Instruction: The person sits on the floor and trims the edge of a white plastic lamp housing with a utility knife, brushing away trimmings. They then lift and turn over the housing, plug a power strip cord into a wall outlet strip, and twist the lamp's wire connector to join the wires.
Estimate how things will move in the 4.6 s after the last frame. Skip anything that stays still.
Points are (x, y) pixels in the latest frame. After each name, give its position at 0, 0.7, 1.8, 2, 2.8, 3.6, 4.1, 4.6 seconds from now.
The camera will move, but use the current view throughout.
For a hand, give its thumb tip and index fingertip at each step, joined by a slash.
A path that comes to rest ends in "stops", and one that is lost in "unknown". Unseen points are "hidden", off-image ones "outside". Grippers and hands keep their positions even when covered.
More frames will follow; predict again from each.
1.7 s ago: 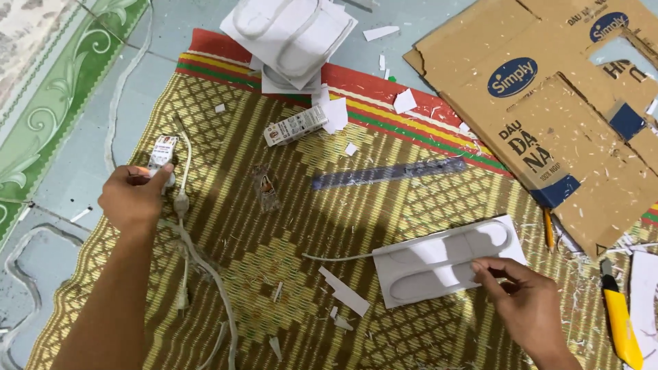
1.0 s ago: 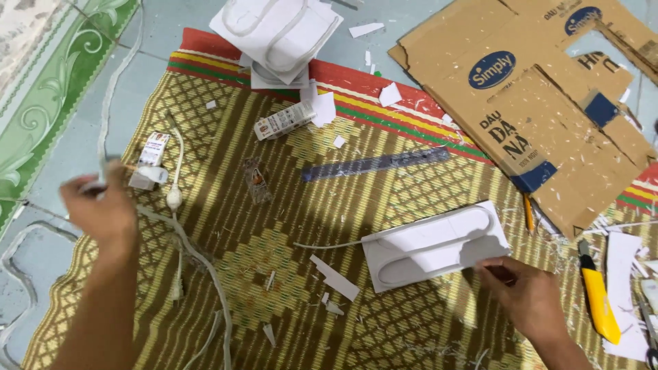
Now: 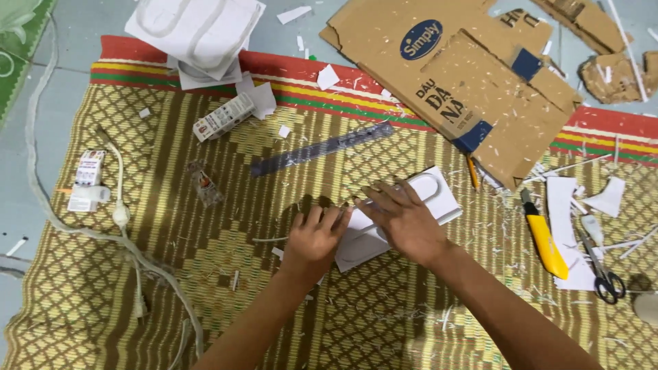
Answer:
white panel with S-shaped light tube: (391, 219) (379, 207) (402, 200) (394, 193) (392, 196) (400, 189) (398, 197) (404, 202)
left hand: (339, 223)/(347, 215) (368, 237)/(352, 197) (383, 189)/(383, 153) (385, 185)/(385, 152) (383, 184)/(385, 152) (399, 164)/(395, 134) (396, 169)/(390, 139) (384, 208)/(388, 170)
right hand: (375, 219)/(362, 207) (405, 208)/(415, 176) (413, 190)/(432, 155) (411, 190)/(427, 157) (416, 179)/(428, 146) (476, 181)/(477, 152) (421, 215)/(446, 169) (429, 231)/(440, 180)

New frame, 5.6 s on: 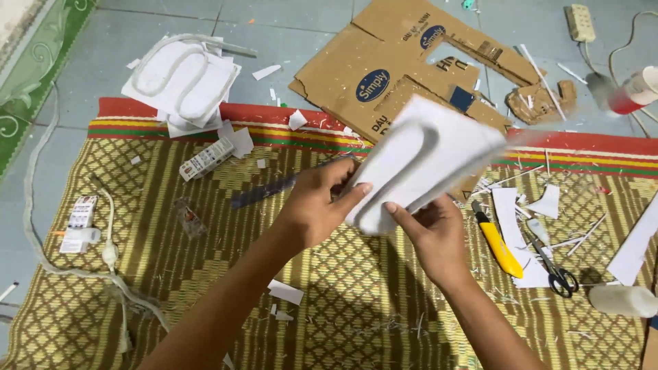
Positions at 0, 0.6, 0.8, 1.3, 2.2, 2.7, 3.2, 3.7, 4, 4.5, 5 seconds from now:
white panel with S-shaped light tube: (422, 164) (329, 206) (331, 204) (336, 185) (406, 75) (387, 129) (390, 132) (380, 150) (384, 156) (374, 179) (406, 163)
left hand: (367, 191)/(361, 182) (315, 183)/(315, 161) (325, 231)/(319, 191) (321, 208)/(331, 157) (366, 104)/(373, 91) (357, 122)/(358, 127) (357, 126)/(359, 125) (356, 105)/(366, 99) (357, 114)/(361, 103) (371, 129)/(362, 98) (381, 145)/(373, 136)
right hand: (388, 216)/(401, 200) (426, 236)/(422, 233) (434, 238)/(431, 234) (432, 213)/(437, 203) (393, 161)/(400, 129) (417, 155)/(405, 143) (422, 149)/(409, 143) (441, 127)/(432, 107) (443, 121)/(431, 107) (423, 137)/(414, 118) (491, 90)/(474, 93)

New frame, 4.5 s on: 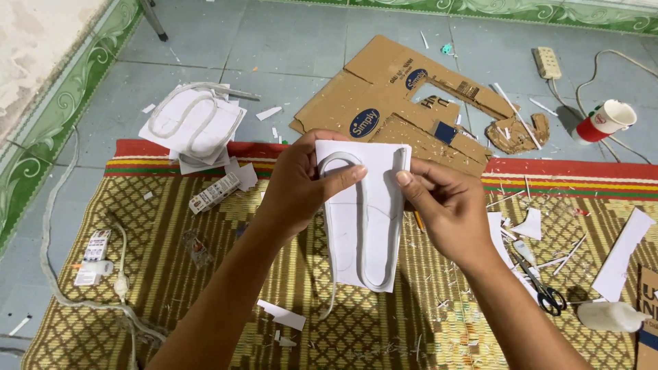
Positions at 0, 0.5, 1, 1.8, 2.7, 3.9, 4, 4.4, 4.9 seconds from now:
white panel with S-shaped light tube: (364, 216) (392, 201) (390, 182) (394, 161) (392, 124) (342, 111) (342, 119) (350, 164) (364, 183)
left hand: (359, 173)/(351, 146) (368, 188)/(362, 177) (357, 171)/(367, 159) (353, 178)/(357, 162) (358, 207)/(360, 178) (364, 195)/(347, 157) (360, 192)/(340, 153) (361, 192)/(339, 157) (370, 208)/(340, 158)
right hand: (406, 178)/(397, 162) (461, 136)/(447, 138) (436, 162)/(418, 162) (433, 148)/(420, 143) (445, 145)/(421, 145) (384, 210)/(376, 189) (383, 213)/(374, 193) (392, 202)/(383, 178) (397, 195)/(394, 187)

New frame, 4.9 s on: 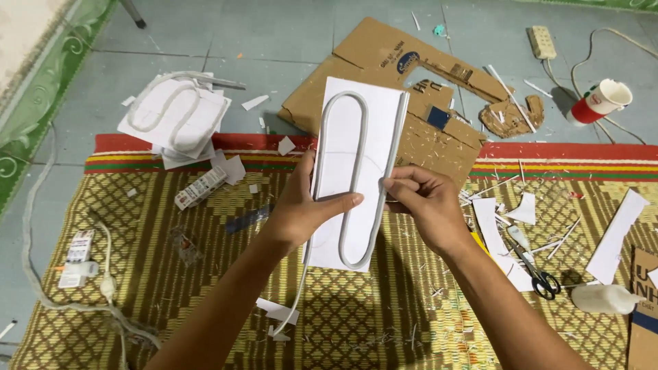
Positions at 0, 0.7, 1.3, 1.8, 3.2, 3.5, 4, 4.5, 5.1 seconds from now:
white panel with S-shaped light tube: (356, 175) (343, 251) (343, 248) (342, 242) (341, 272) (339, 278) (359, 271) (358, 274) (352, 273)
short white power cord with plug: (108, 288) (108, 288) (108, 288) (108, 288) (108, 288) (108, 288) (108, 288) (103, 303) (157, 266)
left hand: (362, 201)/(330, 150) (333, 257)/(342, 225) (341, 274)/(339, 232) (341, 269)/(334, 228) (301, 300)/(309, 245) (298, 298)/(307, 249) (265, 265)/(272, 219) (118, 311)/(92, 320) (160, 279)/(152, 288)
right hand: (389, 186)/(386, 178) (386, 244)/(383, 230) (349, 264)/(355, 232) (346, 259)/(351, 226) (376, 283)/(380, 244) (378, 288)/(382, 250) (371, 295)/(371, 276) (367, 289)/(373, 280) (362, 286)/(366, 276)

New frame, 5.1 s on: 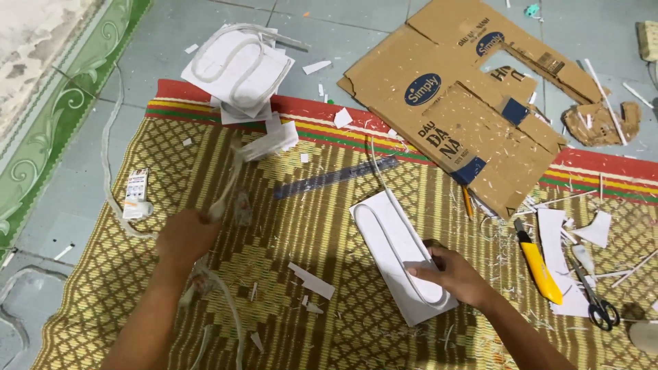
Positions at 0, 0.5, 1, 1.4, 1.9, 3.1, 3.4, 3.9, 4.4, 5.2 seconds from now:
white panel with S-shaped light tube: (403, 257) (407, 270) (468, 255) (502, 257) (478, 244) (454, 229) (447, 225) (379, 197) (366, 192) (446, 129)
short white power cord with plug: (217, 210) (264, 126) (407, 192) (452, 212) (472, 223) (444, 238) (446, 246) (570, 317) (582, 267) (587, 199)
left hand: (218, 222)/(208, 228) (275, 150)/(273, 140) (393, 204)/(400, 198) (453, 223)/(459, 229) (472, 236)/(476, 239) (440, 250)/(445, 243) (435, 258)/(446, 227) (370, 204)/(381, 183) (354, 192)/(342, 148) (434, 126)/(431, 109)
right hand: (413, 273)/(417, 263) (433, 267)/(422, 273) (496, 277)/(478, 281) (528, 287)/(507, 274) (504, 274)/(481, 265) (525, 255)/(529, 223) (546, 245)/(537, 228) outside/(634, 216) outside (651, 220)/(647, 225)

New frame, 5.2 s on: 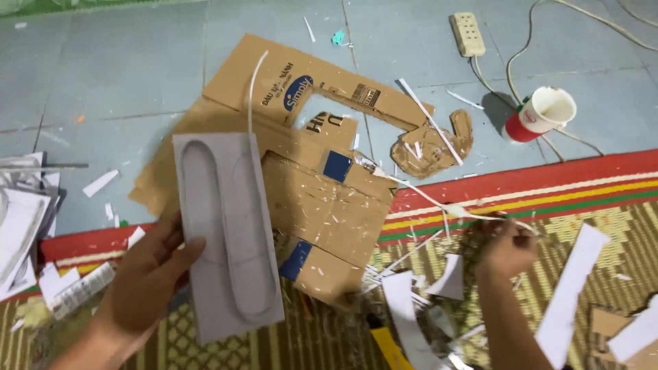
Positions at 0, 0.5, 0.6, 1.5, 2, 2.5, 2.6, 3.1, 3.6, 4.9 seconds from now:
white panel with S-shaped light tube: (228, 236) (197, 218) (233, 197) (321, 97) (327, 129) (347, 99) (347, 97) (349, 98) (348, 116) (291, 151)
short white power cord with plug: (455, 211) (450, 205) (457, 207) (441, 243) (493, 165) (540, 97) (542, 90) (530, 79) hidden (528, 74)
cream power strip: (468, 34) (468, 34) (468, 34) (468, 34) (468, 34) (468, 34) (468, 34) (457, 48) (461, 51) (469, 63)
left hand: (198, 250)/(206, 213) (164, 227)/(169, 195) (191, 208)/(198, 180) (302, 79)/(307, 94) (313, 105)/(310, 116) (351, 75)/(337, 90) (351, 76)/(337, 91) (351, 75)/(340, 91) (360, 107)/(330, 102) (349, 120)/(351, 114)
right hand: (512, 224)/(510, 230) (496, 223)/(497, 223) (500, 223)/(502, 223) (379, 231)/(381, 225) (456, 152)/(454, 146) (471, 73)/(475, 79) (469, 74)/(474, 78) (462, 80)/(469, 80) (463, 71)/(469, 68) (527, 90)/(521, 96)

